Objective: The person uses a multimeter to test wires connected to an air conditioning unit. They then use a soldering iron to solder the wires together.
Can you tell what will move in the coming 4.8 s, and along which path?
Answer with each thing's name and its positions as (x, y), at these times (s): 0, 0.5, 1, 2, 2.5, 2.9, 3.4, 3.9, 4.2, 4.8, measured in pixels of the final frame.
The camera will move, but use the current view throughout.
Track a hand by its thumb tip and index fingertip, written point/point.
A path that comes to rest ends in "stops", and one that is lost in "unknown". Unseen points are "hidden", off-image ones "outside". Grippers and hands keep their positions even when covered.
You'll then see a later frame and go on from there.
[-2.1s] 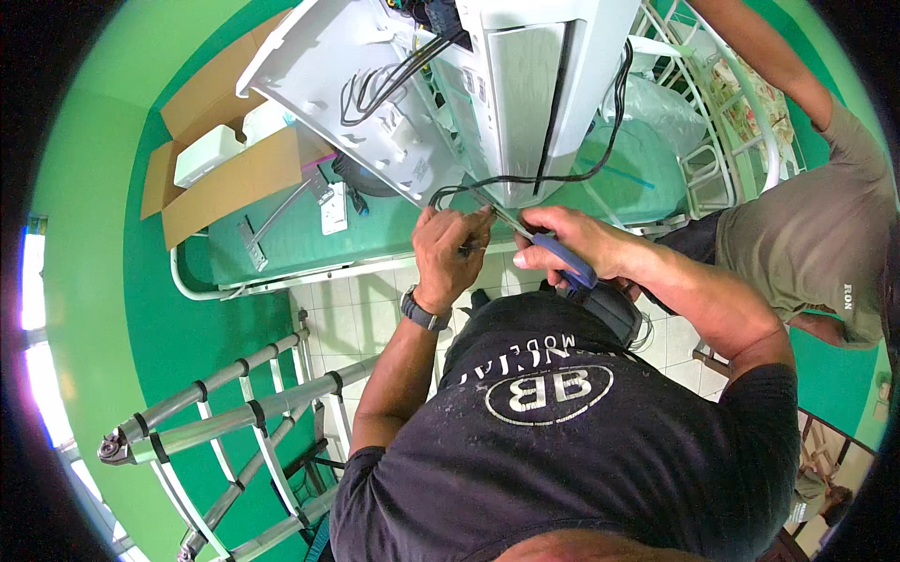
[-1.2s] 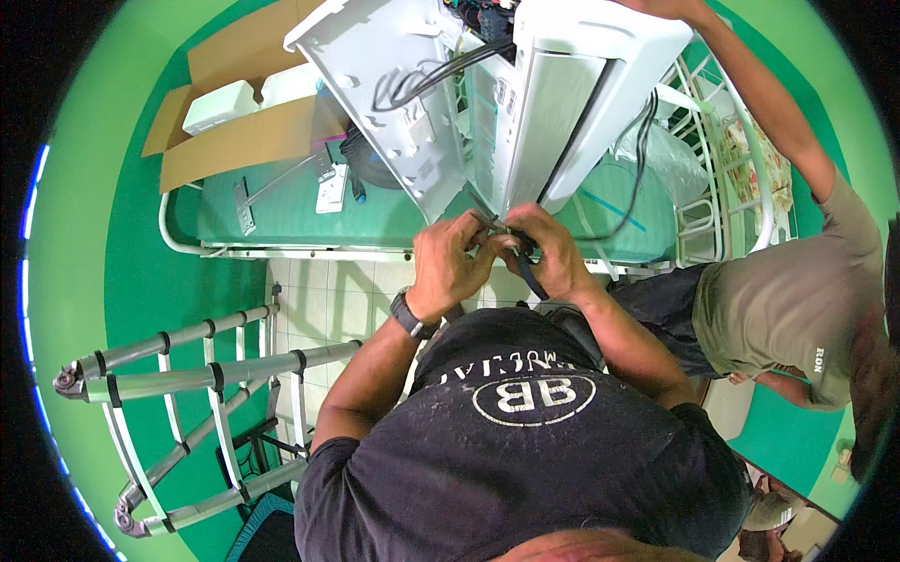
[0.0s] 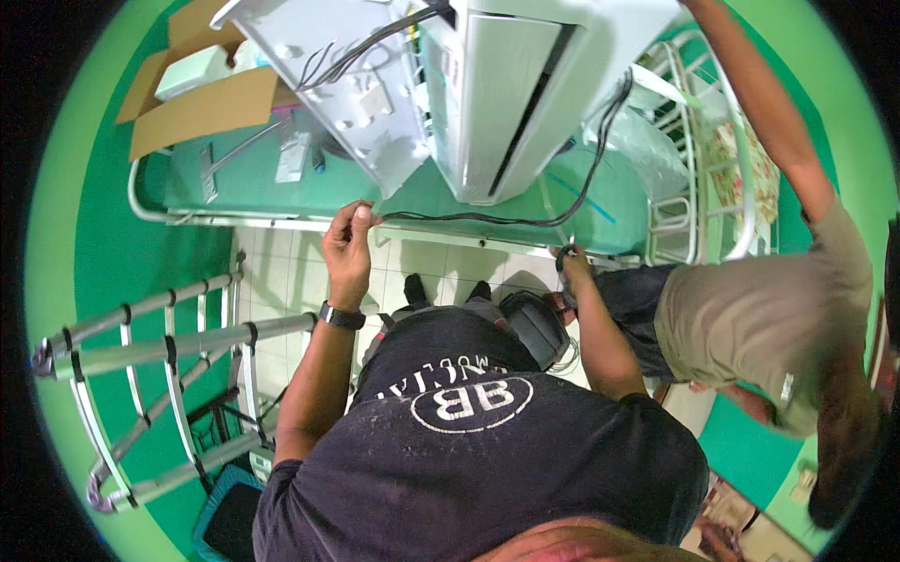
blue-handled scissors: (568, 256) (597, 200) (588, 208) stops
black power cord: (555, 222) (561, 234) (544, 206) (620, 187) stops
bundle of dark air conditioner wires: (368, 42) (368, 42) (368, 42) (368, 42) (363, 54) (355, 100) (327, 103) (337, 103) (337, 97) (382, 59)
left hand: (362, 208)/(372, 203) (361, 207)/(368, 195) (379, 196)/(388, 190) (359, 205)/(368, 208) (308, 70)/(336, 56) (329, 110)/(337, 96) (307, 129)/(312, 120) (310, 108)/(323, 97) (303, 95)/(314, 81) (310, 76)/(336, 66)
right hand: (551, 248)/(569, 244) (584, 208)/(601, 201) (580, 225)/(595, 220) (513, 353)/(519, 352) (525, 307)/(529, 301) (394, 204)/(409, 144) (367, 109)/(381, 93) (358, 122)/(370, 99) (366, 104)/(374, 89) (344, 100)/(339, 74)

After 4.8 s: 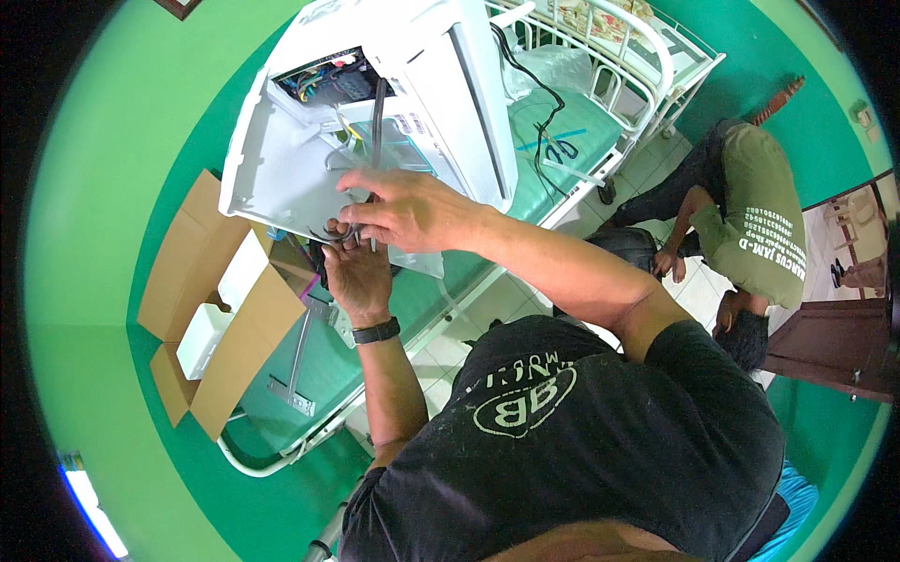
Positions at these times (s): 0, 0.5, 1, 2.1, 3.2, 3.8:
left hand: (319, 250)/(331, 225) (314, 253)/(333, 214) (456, 260)/(456, 240) (450, 336)/(446, 333) (477, 297)/(477, 290) (439, 346)/(439, 342)
right hand: (371, 235)/(350, 220) (389, 259)/(339, 238) (519, 259)/(508, 231) (547, 301)/(544, 289) (602, 338)/(603, 335) (600, 348)/(606, 336)

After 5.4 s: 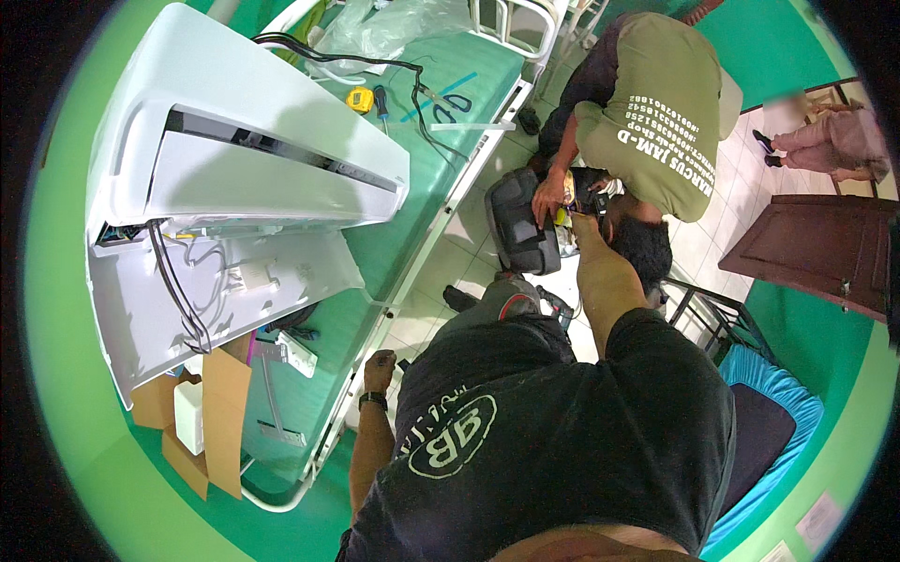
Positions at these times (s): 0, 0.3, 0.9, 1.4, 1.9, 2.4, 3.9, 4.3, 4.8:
black zippered pouch: hidden hidden (619, 191) (620, 217) (615, 195) (467, 233) (376, 281) (356, 322) (337, 398)
left hand: (395, 353)/(393, 353) (392, 360)/(388, 359) (391, 358)/(390, 357) (401, 352)/(400, 349) (430, 296)/(427, 292) (441, 227)/(456, 211) (394, 283)/(371, 264) (350, 339)/(327, 324) (319, 414)/(316, 374)
right hand: (568, 213)/(570, 219) (571, 224)/(574, 226) (588, 210)/(599, 213) (642, 211)/(633, 220) (600, 194)/(616, 197) (463, 222)/(483, 190) (392, 241)/(395, 233) (385, 271)/(386, 276) (341, 383)/(324, 375)

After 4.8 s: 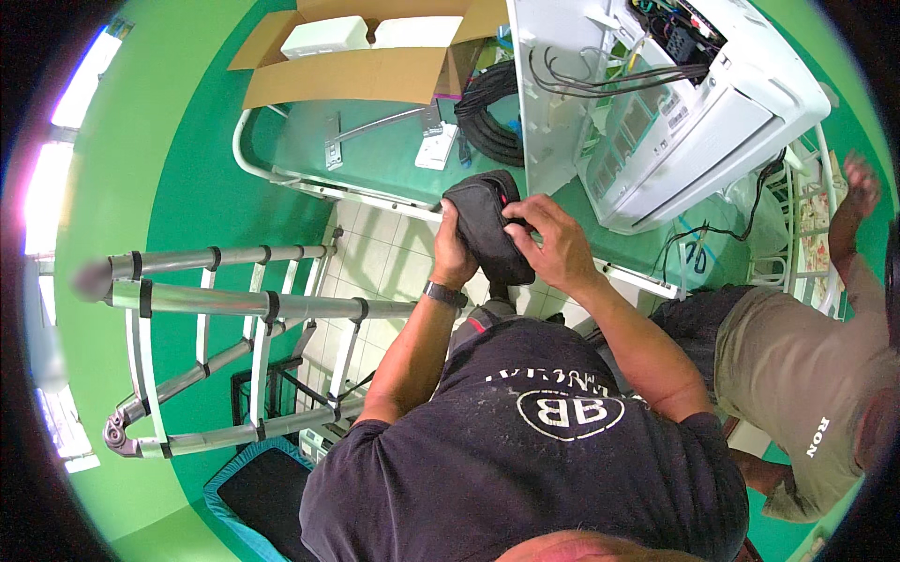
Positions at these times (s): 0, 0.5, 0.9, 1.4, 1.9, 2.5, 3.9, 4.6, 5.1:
black zippered pouch: (491, 226) (458, 191) (472, 204) (483, 181) (487, 161) stops
red and black clamp multimeter: hidden (461, 171) (494, 165) (576, 189) (581, 196) (554, 187) (477, 198) (462, 209) (519, 259)
red and black test probes with leads: hidden hidden hidden hidden hidden (580, 177) (715, 258) (629, 284) (569, 271)
left hand: (440, 200)/(482, 190) (417, 167)/(460, 159) (433, 174)/(467, 173) (454, 167)/(463, 172) (513, 202)/(522, 215) (554, 182)/(569, 182) (473, 175)/(483, 184) (433, 189)/(454, 185) (527, 239)/(531, 240)
right hand: (513, 230)/(517, 210) (469, 200)/(477, 167) (492, 175)/(505, 161) (602, 197)/(598, 179) (588, 219)/(604, 201) (565, 226)/(582, 189) (755, 270)/(748, 245) (647, 307)/(653, 272) (569, 274)/(556, 255)

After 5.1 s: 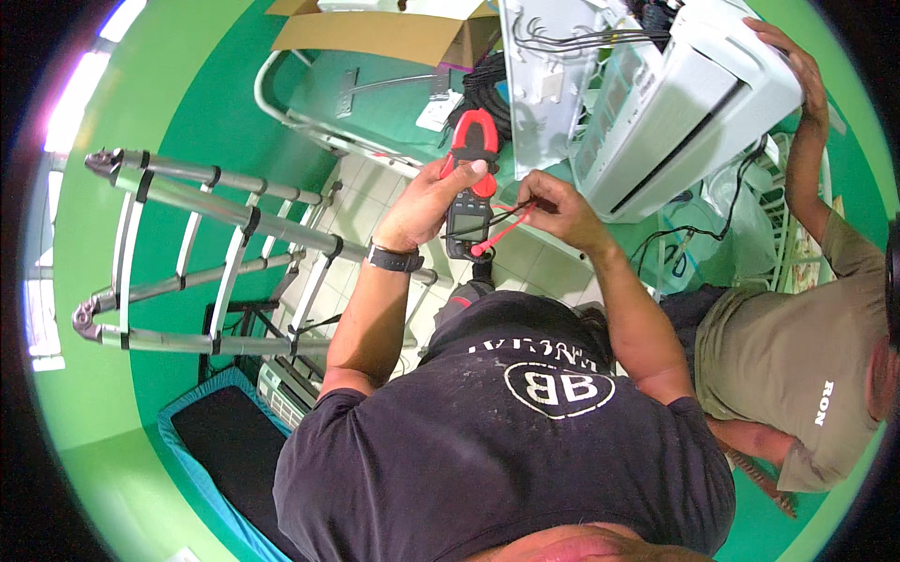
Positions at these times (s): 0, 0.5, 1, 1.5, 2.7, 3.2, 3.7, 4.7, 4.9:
red and black clamp multimeter: (471, 185) (441, 153) (451, 172) (447, 161) (410, 126) (508, 178) (528, 182) (557, 190) (560, 194)
red and black test probes with leads: (523, 212) (509, 214) (523, 240) (564, 262) (617, 348) (606, 236) (570, 199) (581, 196) (584, 198)
left hand: (480, 164)/(487, 172) (433, 144)/(429, 137) (436, 151)/(452, 149) (414, 145)/(452, 139) (363, 127)/(397, 119) (497, 152)/(521, 168) (518, 153)/(545, 173) (543, 158)/(571, 178) (550, 165)/(575, 184)
right hand: (522, 215)/(513, 195) (494, 259)/(497, 250) (544, 244)/(551, 194) (560, 270)/(563, 264) (640, 335)/(636, 340) (602, 243)/(598, 236) (550, 198)/(556, 196) (562, 196)/(578, 185) (564, 197)/(584, 190)

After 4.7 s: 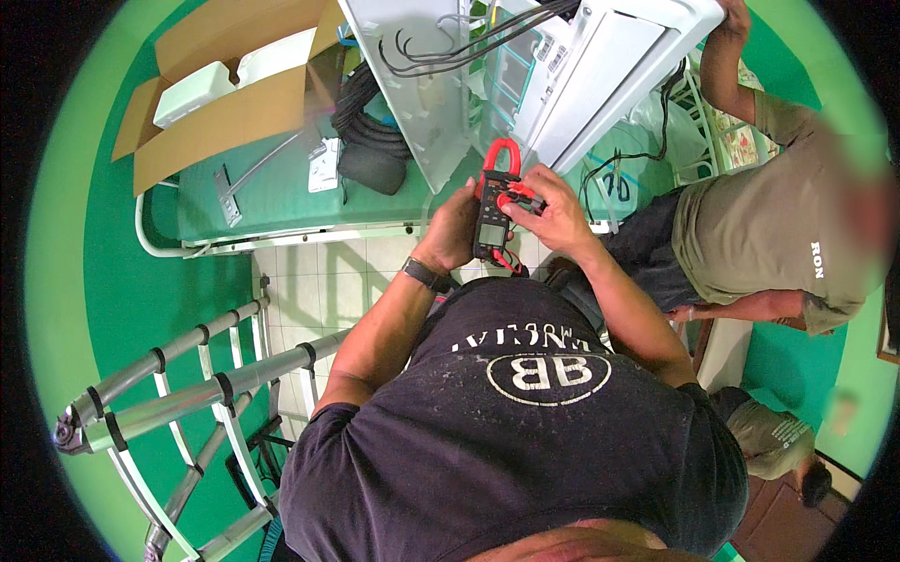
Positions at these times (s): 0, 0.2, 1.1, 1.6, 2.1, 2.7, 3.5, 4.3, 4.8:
bundle of dark air conditioner wires: (471, 51) (471, 51) (471, 51) (471, 51) (525, 90) (506, 48) (503, 61) (443, 73) (443, 57)
red and black clamp multimeter: (496, 201) (499, 201) (469, 180) stops
red and black test probes with leads: (526, 198) (527, 196) (586, 263) (564, 227) (584, 183) (578, 187) (560, 205) (567, 271) (558, 266)
left hand: (468, 177)/(504, 182) (476, 178)/(509, 184) (475, 187)/(462, 183) (426, 143)/(401, 117) (528, 147)/(529, 152) (500, 191)/(483, 159) (546, 181)/(545, 177) (435, 154)/(431, 152) (438, 162)/(431, 160)
right hand: (508, 209)/(518, 189) (508, 206)/(522, 187) (583, 258)/(578, 253) (560, 222)/(551, 218) (560, 182)/(559, 164) (556, 180)/(557, 177) (549, 208)/(543, 200) (578, 253)/(569, 252) (568, 247)/(563, 247)

